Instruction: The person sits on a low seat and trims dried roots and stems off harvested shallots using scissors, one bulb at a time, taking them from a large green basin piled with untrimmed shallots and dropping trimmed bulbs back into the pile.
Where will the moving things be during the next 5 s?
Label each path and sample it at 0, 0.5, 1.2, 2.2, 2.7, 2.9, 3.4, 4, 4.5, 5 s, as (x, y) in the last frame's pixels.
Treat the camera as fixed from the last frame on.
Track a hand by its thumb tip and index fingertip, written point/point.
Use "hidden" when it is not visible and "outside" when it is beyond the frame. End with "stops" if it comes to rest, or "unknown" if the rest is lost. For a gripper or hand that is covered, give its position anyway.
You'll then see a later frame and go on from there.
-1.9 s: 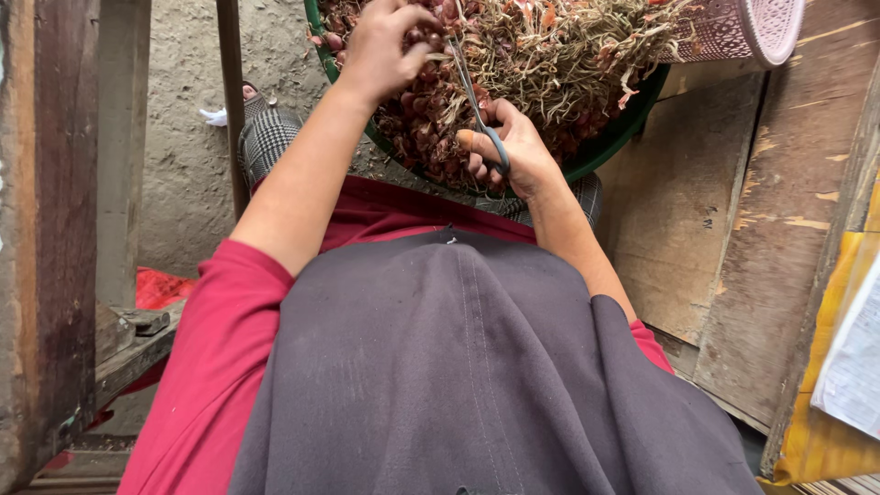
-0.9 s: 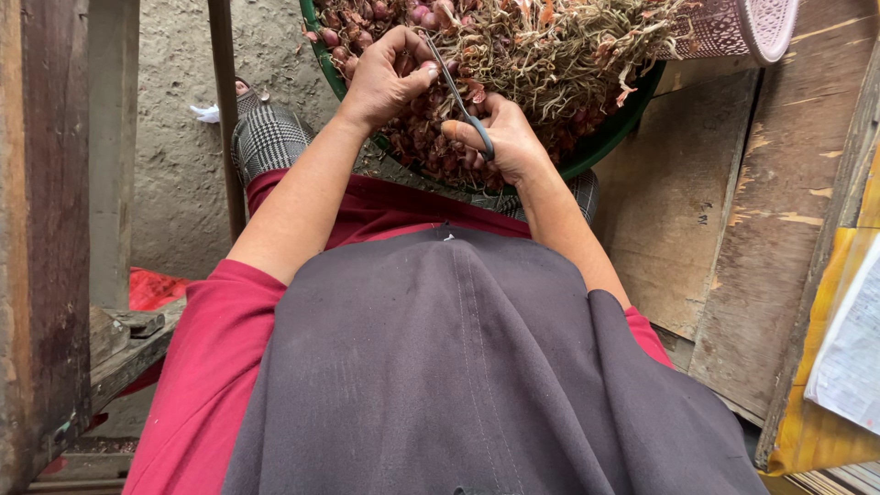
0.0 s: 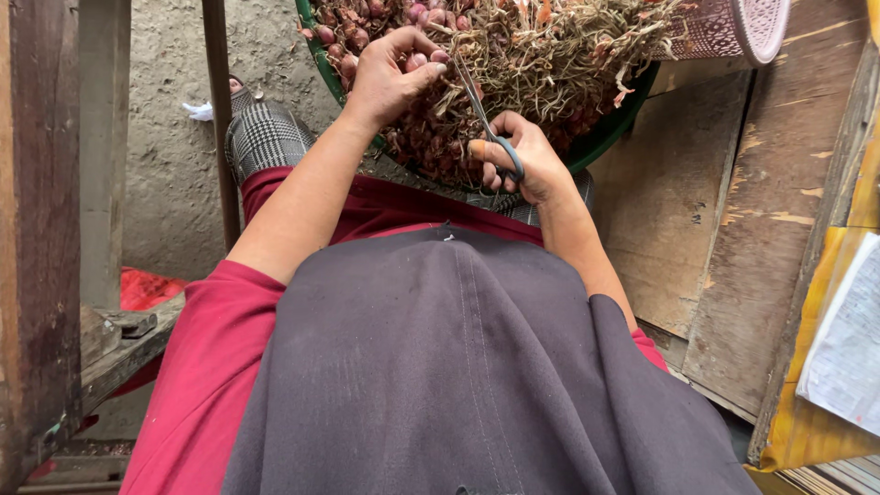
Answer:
grey-handled scissors: (485, 124) (471, 123) (479, 120) (467, 144) (489, 126) (488, 118) (478, 121) (462, 115) (475, 140) (460, 140)
small red shallot: (437, 58) (430, 63) (412, 73) hidden hidden hidden hidden hidden hidden hidden
small red shallot: hidden hidden hidden hidden hidden hidden hidden (431, 72) (410, 66) (397, 72)
left hand: (448, 66)/(444, 55) (442, 65)/(433, 57) (430, 65)/(423, 50) (412, 76)/(410, 61) unknown
right hand: (471, 144)/(485, 138) (456, 141)/(473, 140) (464, 140)/(481, 134) (449, 168)/(472, 142) (465, 149)/(492, 125) (467, 137)/(489, 121) (461, 138)/(477, 132) (447, 133)/(463, 125) (457, 162)/(476, 144) (448, 169)/(465, 150)

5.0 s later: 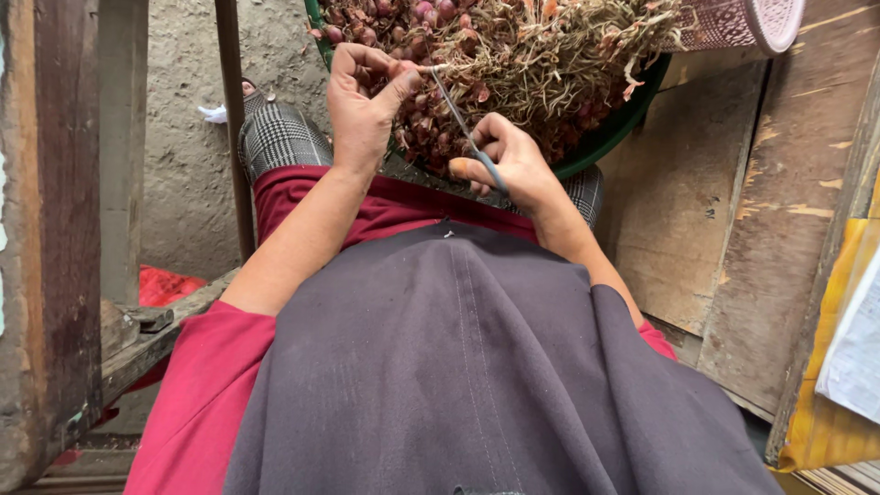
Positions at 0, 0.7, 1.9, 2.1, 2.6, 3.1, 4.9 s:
grey-handled scissors: (469, 136) (504, 117) (481, 125) (503, 122) (485, 135) (509, 115) (641, 104)
small red shallot: hidden hidden (449, 88) (413, 57) hidden hidden hidden
left hand: (412, 72)/(382, 65) (446, 39)/(440, 29) (454, 83)/(444, 77) (423, 52)/(419, 47) (439, 61)/(427, 53) (433, 69)/(441, 65) (542, 104)/outside
right hand: (456, 166)/(474, 146) (482, 136)/(502, 125) (464, 143)/(483, 130) (485, 144)/(502, 126) (472, 162)/(487, 145) (474, 132)/(502, 99) (628, 77)/(687, 64)

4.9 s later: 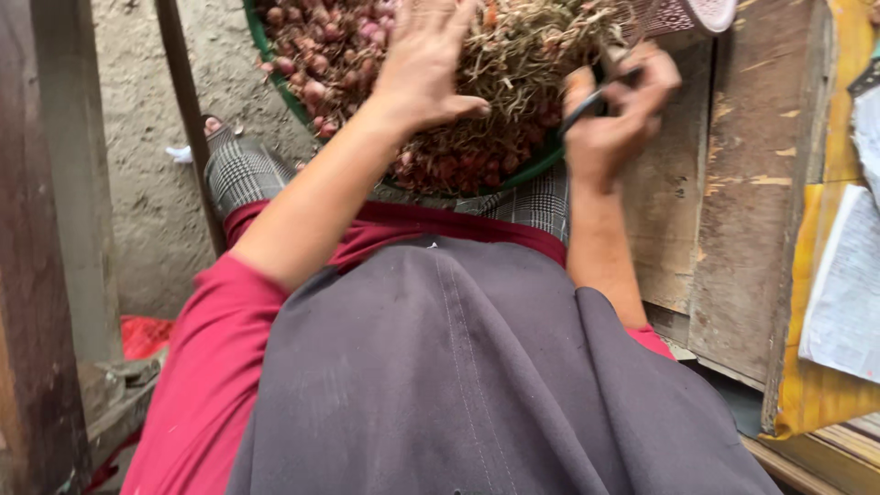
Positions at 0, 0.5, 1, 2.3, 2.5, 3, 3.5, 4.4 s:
grey-handled scissors: (597, 96) (638, 65) (677, 35) (526, 112) (516, 117) (447, 135) stops
bunch of shallots with dried stems: (502, 48) (476, 30) (370, 16) hidden hidden hidden hidden hidden
pink perforated plastic basket: (681, 14) (651, 25) (626, 35) (664, 29) stops
small red shallot: hidden hidden hidden hidden (447, 39) (415, 87) (423, 102) (416, 95)
left hand: (502, 106)/outside (456, 26)/(463, 13) (479, 8)/(501, 3) unknown

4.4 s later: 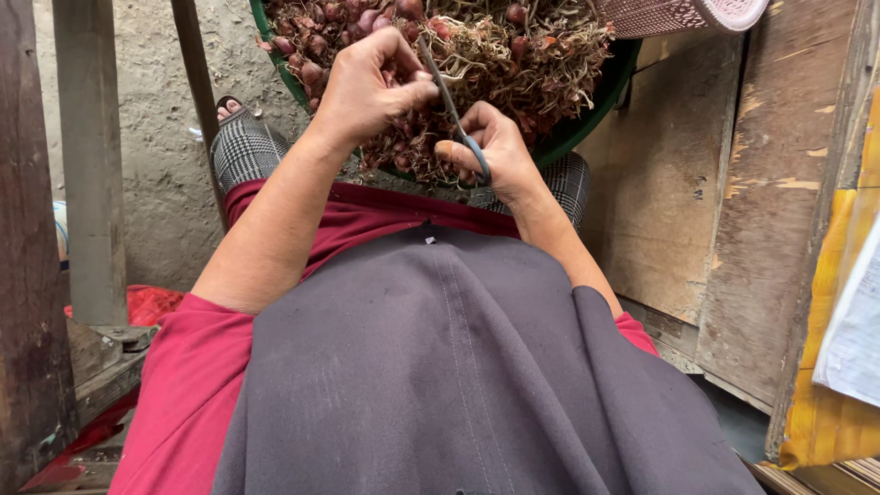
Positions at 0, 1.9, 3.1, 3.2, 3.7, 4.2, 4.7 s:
grey-handled scissors: (455, 118) (488, 125) (471, 139) (465, 138) (454, 116) (485, 116) (509, 105)
small red shallot: hidden hidden (416, 83) (419, 87) (422, 94) (451, 112) (457, 115)
left hand: (424, 81)/(411, 70) (431, 17)/outside (417, 60)/(413, 58) (417, 69)/(411, 62) (415, 83)/(411, 75) (439, 114)/(433, 98) (448, 118)/(442, 111)
right hand: (442, 145)/(461, 130) (469, 152)/(485, 135) (462, 170)/(474, 151) (455, 167)/(467, 148) (444, 144)/(455, 129) (449, 129)/(481, 88) (460, 132)/(495, 81)

